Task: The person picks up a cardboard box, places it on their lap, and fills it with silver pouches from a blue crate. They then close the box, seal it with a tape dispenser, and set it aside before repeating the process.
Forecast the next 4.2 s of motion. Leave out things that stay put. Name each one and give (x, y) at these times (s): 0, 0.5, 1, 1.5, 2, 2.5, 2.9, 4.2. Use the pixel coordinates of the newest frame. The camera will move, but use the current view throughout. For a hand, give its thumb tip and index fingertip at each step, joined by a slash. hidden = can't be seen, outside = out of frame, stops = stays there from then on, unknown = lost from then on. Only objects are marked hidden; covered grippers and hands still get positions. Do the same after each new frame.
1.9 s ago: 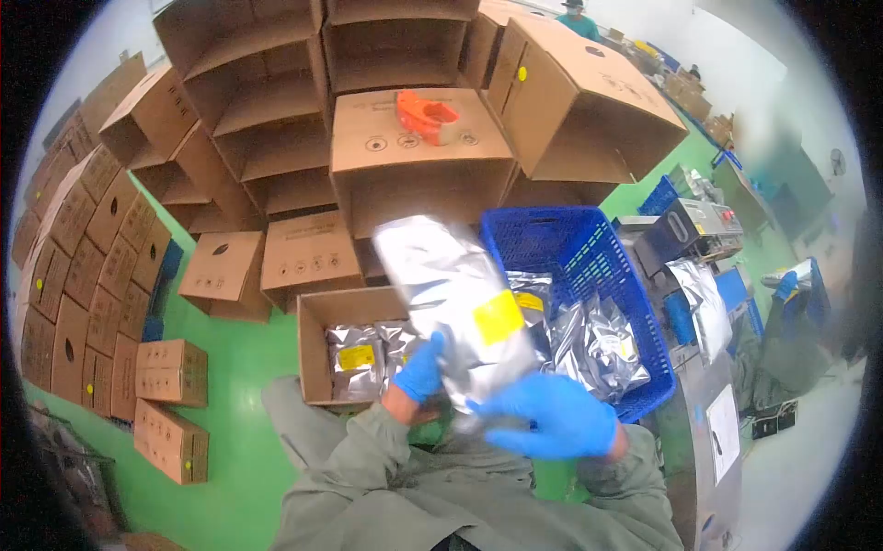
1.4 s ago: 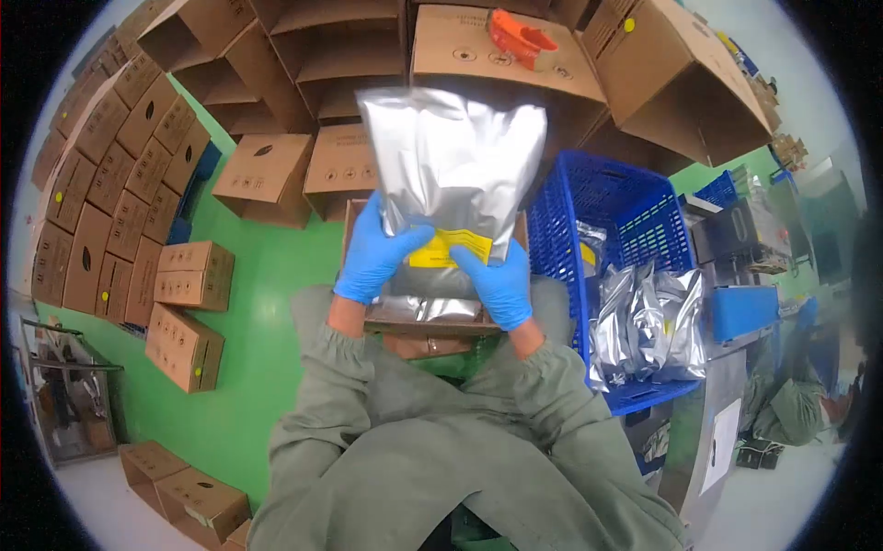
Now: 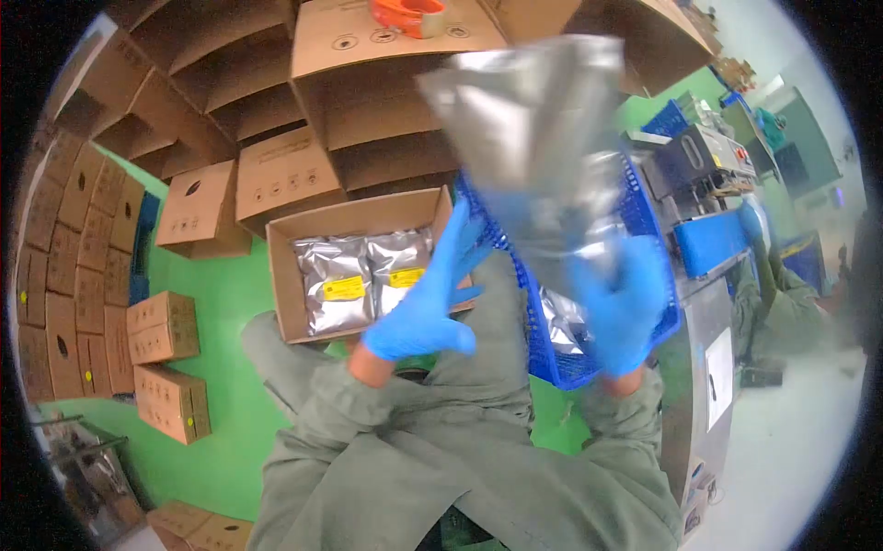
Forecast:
brown cardboard box: (364, 264) (364, 264) (364, 264) (364, 264) (364, 264) (364, 264) (344, 258) (348, 266)
silver pouch with yellow label: (538, 152) (362, 157) (400, 267) (401, 262) hidden hidden hidden hidden
silver pouch with yellow label: (615, 270) (615, 270) (615, 270) (610, 258) (417, 237) (349, 255) (348, 268) (357, 257)
left hand: (467, 295)/(455, 243) (330, 234)/(321, 205) (402, 282)/(391, 254) (434, 264)/(426, 244) (416, 285)/(413, 263) (310, 330)/(321, 323) (268, 318)/(258, 307) (357, 302)/(335, 257)
right hand: (563, 281)/(585, 255) (381, 251)/(386, 199) (543, 263)/(568, 232) (614, 287)/(629, 288) (462, 285)/(474, 220) (368, 250)/(361, 201) (321, 289)/(301, 243) (404, 235)/(404, 214)

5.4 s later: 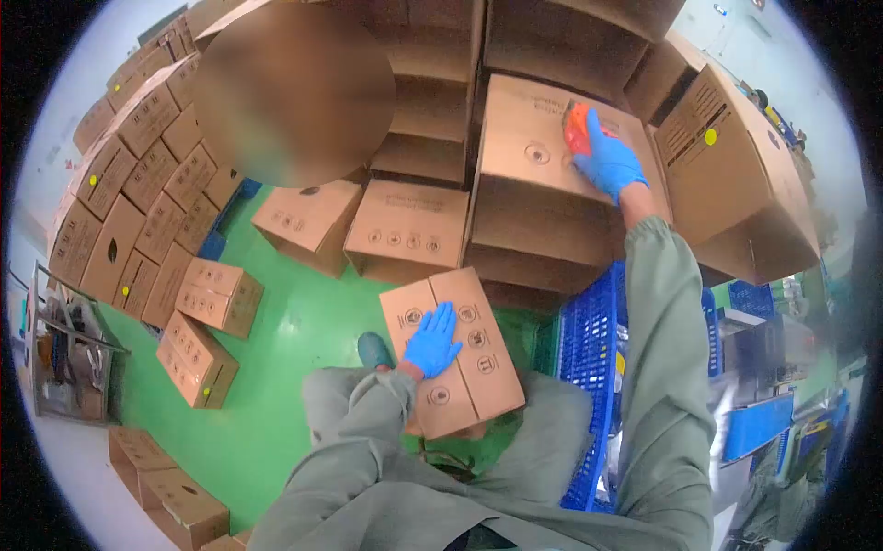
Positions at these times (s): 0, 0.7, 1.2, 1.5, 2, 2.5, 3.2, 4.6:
brown cardboard box: (453, 353) (449, 350) (449, 350) (456, 362) (449, 353) (449, 345) (448, 329) (272, 352)
orange tape dispenser: (582, 131) (474, 392) (442, 318) (432, 306) (442, 324) (478, 425) (518, 396) (605, 126)
left hand: (458, 346)/(452, 315) (457, 362)/(451, 365) (414, 237)/(416, 243) (425, 286)/(416, 285) (450, 283)/(436, 264) (442, 432)/(473, 392) (460, 431)/(460, 419) (188, 376)/(198, 362)
right hand: (580, 159)/(595, 116) (460, 412)/(490, 379) (436, 332)/(454, 295) (428, 317)/(443, 288) (437, 333)/(451, 305) (473, 441)/(488, 408) (511, 420)/(526, 378) (340, 335)/(325, 334)

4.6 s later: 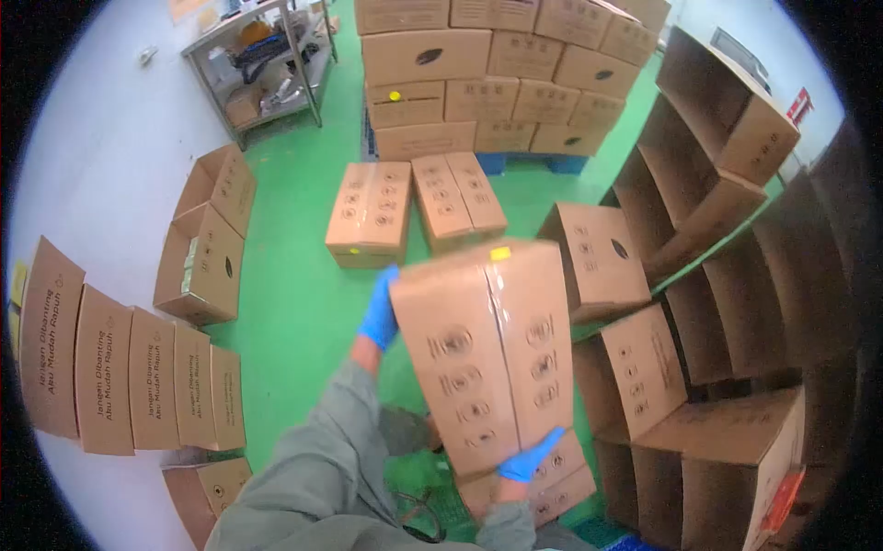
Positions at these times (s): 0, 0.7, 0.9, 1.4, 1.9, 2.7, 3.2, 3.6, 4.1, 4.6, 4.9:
brown cardboard box: (486, 351) (359, 179) (364, 186) stops
brown cardboard box: (724, 461) (724, 461) (724, 461) (724, 461) (724, 461) (724, 461) (724, 461) (716, 436) (526, 461) (548, 480) (554, 484)
orange tape dispenser: (784, 500) (784, 500) (784, 500) (784, 500) (784, 500) (784, 500) (774, 491) hidden outside stops
left hand: (391, 269)/(417, 272) (363, 221)/(365, 184) (360, 234)/(365, 198) unknown
right hand: (566, 434)/(546, 404) (424, 348)/(423, 343) (455, 432)/(453, 431) unknown

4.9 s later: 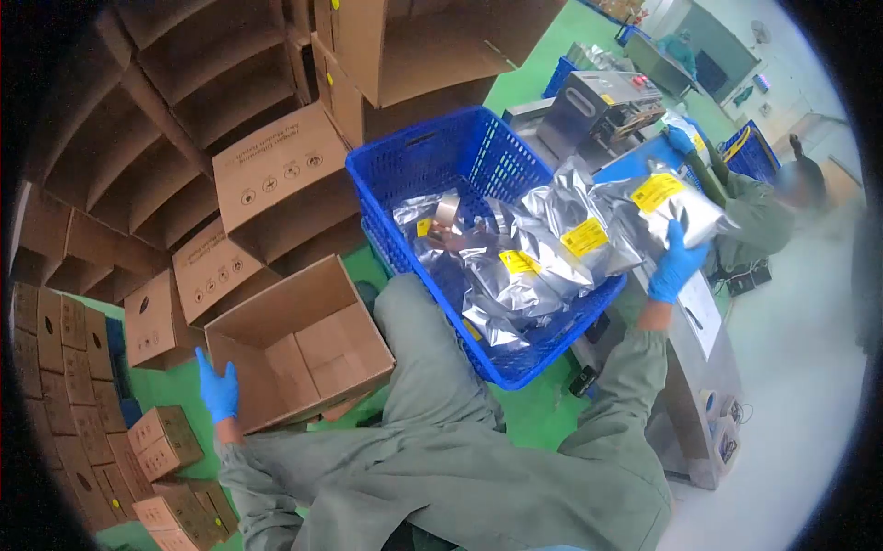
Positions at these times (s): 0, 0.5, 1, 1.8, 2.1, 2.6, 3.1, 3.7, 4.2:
brown cardboard box: (298, 344) (311, 348) (303, 333) (303, 342) (292, 324) (301, 347) (304, 353) (307, 337) (306, 342)
orange tape dispenser: (441, 225) (441, 225) (441, 225) (441, 225) (441, 225) (457, 213) (467, 206) (276, 150) (281, 150)
silver pouch with yellow label: (665, 209) (344, 271) (251, 305) (282, 361) stops
left hand: (227, 363)/(202, 346) (228, 379)/(230, 375) (237, 342)/(222, 320) (226, 368)/(212, 364) (235, 389)/(233, 396) (246, 411)/(233, 418) (227, 378)/(224, 386) (225, 373)/(223, 384) (230, 381)/(223, 379)
right hand: (675, 219)/(693, 214) (390, 258)/(375, 186) (224, 312)/(200, 272) (290, 403)/(294, 385) (329, 363)/(334, 360) (454, 200)/(459, 178) (472, 194)/(474, 189) (294, 155)/(300, 152) (564, 141)/(588, 132)

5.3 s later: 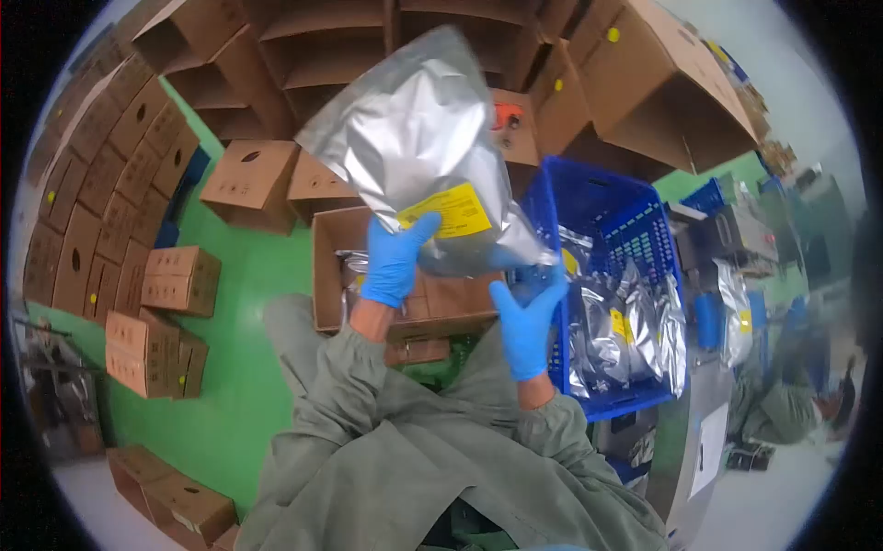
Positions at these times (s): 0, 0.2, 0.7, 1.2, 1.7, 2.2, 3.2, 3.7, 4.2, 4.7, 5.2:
silver pouch with yellow label: (353, 280) (353, 280) (353, 280) (376, 282) (375, 290) (375, 290) hidden hidden hidden hidden hidden
silver pouch with yellow label: (425, 158) (475, 180) (431, 230) (442, 283) (442, 283) (442, 283) (442, 283) (442, 283) hidden hidden hidden
silver pouch with yellow label: (734, 314) (734, 314) (734, 314) (698, 299) (686, 264) (452, 210) (376, 280) (386, 276) (374, 280) stops
silver pouch with yellow label: hidden hidden hidden hidden hidden (664, 332) (664, 332) (644, 337) (564, 253) (449, 222) (436, 275)
left hand: (436, 213)/(425, 193) (425, 232)/(401, 195) (415, 239)/(410, 231) (412, 314)/(399, 303) (482, 305)/(486, 281) (428, 238)/(419, 223) (362, 306)/(354, 294) (387, 300)/(378, 281) (523, 274)/(519, 243) (426, 248)/(417, 224) (427, 305)/(416, 293)
right hand: (493, 289)/(552, 257) (444, 255)/(478, 188) (446, 260)/(459, 241) (727, 322)/(746, 347) (711, 315)/(719, 309) (448, 253)/(442, 229) (547, 266)/(563, 244) (665, 334)/(670, 348) (584, 255)/(563, 245) (458, 230)/(467, 219) (481, 288)/(492, 267)

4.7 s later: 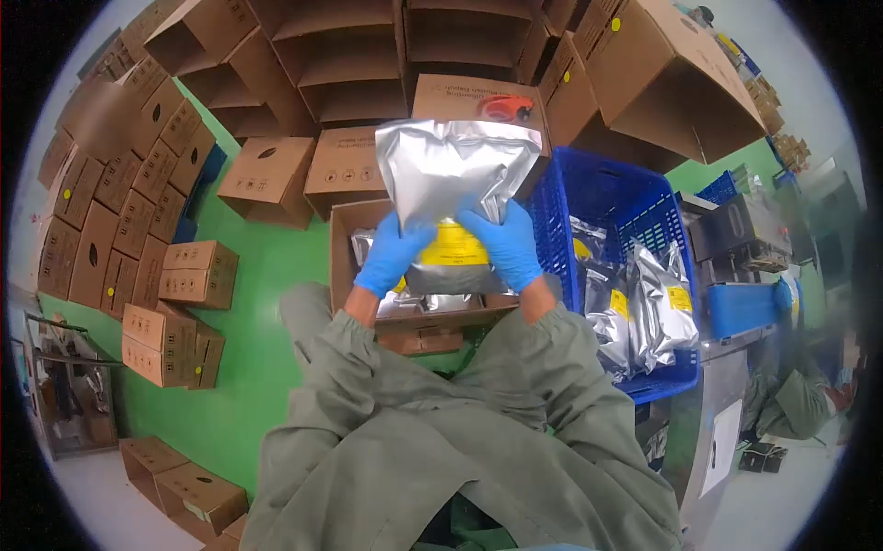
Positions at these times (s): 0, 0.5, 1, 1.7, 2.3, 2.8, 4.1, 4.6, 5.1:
brown cardboard box: (425, 264) (425, 264) (425, 264) (425, 264) (425, 264) (420, 256) (403, 259) stops
orange tape dispenser: (505, 109) (505, 109) (505, 109) (505, 109) (505, 109) (505, 109) (505, 109) (506, 104) (435, 170)
silver pouch with yellow label: (453, 204) (447, 262) (453, 278) (453, 278) hidden hidden hidden hidden hidden
silver pouch with yellow label: (664, 300) (664, 300) (661, 298) (478, 191) (389, 237) (394, 252) (394, 252) hidden hidden
left hand: (436, 234)/(427, 212) (440, 294)/(430, 282) (436, 298)/(425, 299) (458, 240)/(452, 207) (403, 309)/(405, 303) (339, 250)/(333, 250) (375, 248)/(349, 217) (402, 239)/(388, 212) (397, 230)/(389, 206)
right hand: (466, 216)/(475, 206) (492, 276)/(503, 255) (665, 320)/(684, 317) (479, 247)/(479, 216) (424, 213)/(414, 182) (503, 259)/(514, 262) (418, 258)/(419, 233) (478, 96)/(499, 79) (446, 157)/(468, 133)

